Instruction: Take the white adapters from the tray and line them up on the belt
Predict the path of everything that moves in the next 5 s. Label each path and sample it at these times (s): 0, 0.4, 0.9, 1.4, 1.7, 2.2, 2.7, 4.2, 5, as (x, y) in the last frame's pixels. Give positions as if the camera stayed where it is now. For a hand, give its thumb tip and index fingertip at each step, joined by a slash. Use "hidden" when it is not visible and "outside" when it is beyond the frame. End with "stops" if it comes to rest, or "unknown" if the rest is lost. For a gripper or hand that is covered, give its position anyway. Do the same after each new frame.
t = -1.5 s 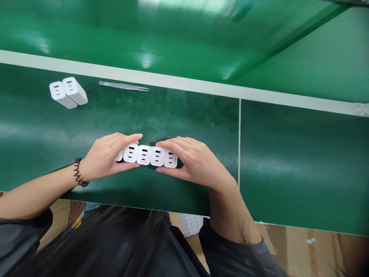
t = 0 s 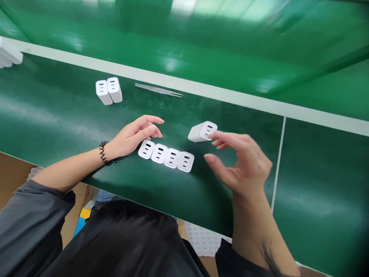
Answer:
white adapter: (146, 149) (146, 149) (146, 149) (146, 149) (149, 130) (170, 125) stops
white adapter: (185, 162) (185, 162) (185, 162) (185, 162) (185, 162) (185, 162) (185, 162) (199, 160) (185, 163)
left hand: (156, 127)/(162, 124) (156, 136)/(161, 128) (154, 143)/(160, 135) (141, 168)/(163, 139) (148, 140)/(161, 117) (155, 138)/(166, 109) (159, 160)/(162, 136) (161, 165)/(176, 145) (163, 165)/(175, 145)
right hand: (202, 152)/(211, 132) (171, 170)/(172, 150) (173, 169)/(173, 149) (173, 168)/(173, 150) (173, 168)/(175, 149) (198, 145)/(191, 128) (191, 162)/(192, 150) (184, 157)/(196, 147) (175, 169)/(182, 159)

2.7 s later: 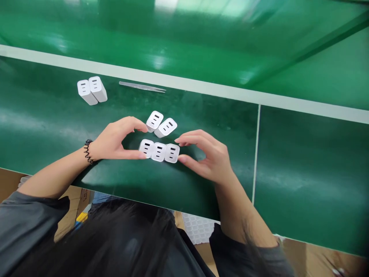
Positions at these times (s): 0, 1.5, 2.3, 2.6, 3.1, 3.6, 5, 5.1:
pair of white adapters: (152, 150) (148, 151) (147, 151) (148, 155) (149, 156) (146, 154) (142, 157) (142, 156)
white adapter: (172, 153) (183, 151) (171, 156) (167, 160) (168, 159) (165, 157) (157, 159) (157, 157)
left hand: (145, 155)/(147, 132) (149, 160)/(161, 139) (150, 160)/(160, 140) (151, 164)/(162, 144) (152, 165)/(163, 145) (150, 163)/(160, 141) (152, 177)/(161, 137) (153, 170)/(161, 140)
right hand: (176, 154)/(176, 143) (169, 151)/(178, 139) (162, 163)/(166, 152) (160, 163)/(162, 154) (159, 164)/(164, 152) (156, 166)/(160, 147) (153, 166)/(153, 147) (153, 165)/(153, 145)

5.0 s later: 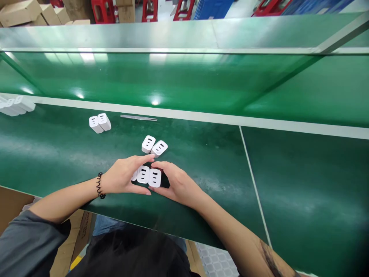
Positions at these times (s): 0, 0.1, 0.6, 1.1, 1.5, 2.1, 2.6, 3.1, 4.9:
pair of white adapters: (140, 175) (140, 174) (138, 178) (143, 180) (149, 189) (47, 244) (21, 265) outside hidden
white adapter: (155, 178) (154, 176) (149, 163) (152, 163) (152, 171) (36, 224) (18, 259) hidden hidden
left hand: (150, 195)/(154, 156) (151, 188)/(155, 159) (142, 155)/(149, 157) (145, 156)/(153, 158) (145, 170)/(148, 167) outside outside outside outside
right hand: (151, 185)/(149, 166) (151, 184)/(150, 164) (153, 187)/(159, 173) (151, 181)/(154, 176) (152, 193)/(149, 182) (66, 237)/(29, 258) (26, 258)/(27, 258) outside unknown

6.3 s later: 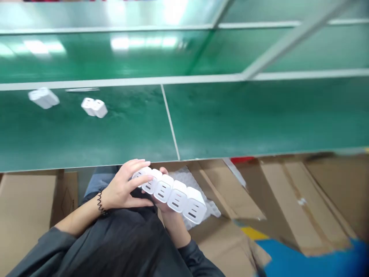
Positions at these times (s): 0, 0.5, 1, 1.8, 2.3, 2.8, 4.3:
row of five white adapters: (168, 192) (83, 142) (89, 145) (93, 140) (85, 138) (85, 138) (92, 140)
left hand: (150, 199)/(151, 175) (87, 152)/(86, 140) (91, 150)/(91, 141) (95, 148)/(92, 131) (78, 157)/(60, 125) (81, 156)/(62, 123) (87, 148)/(87, 132)

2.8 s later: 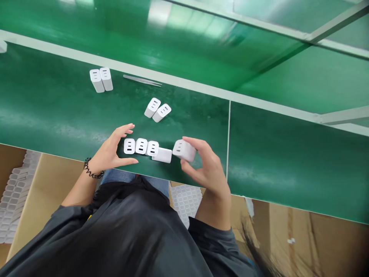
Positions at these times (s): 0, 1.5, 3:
left hand: (138, 163)/(132, 125) (144, 155)/(147, 137) (169, 170)/(173, 171)
right hand: (181, 157)/(177, 139) (161, 158)/(163, 139) (132, 148)/(121, 142)

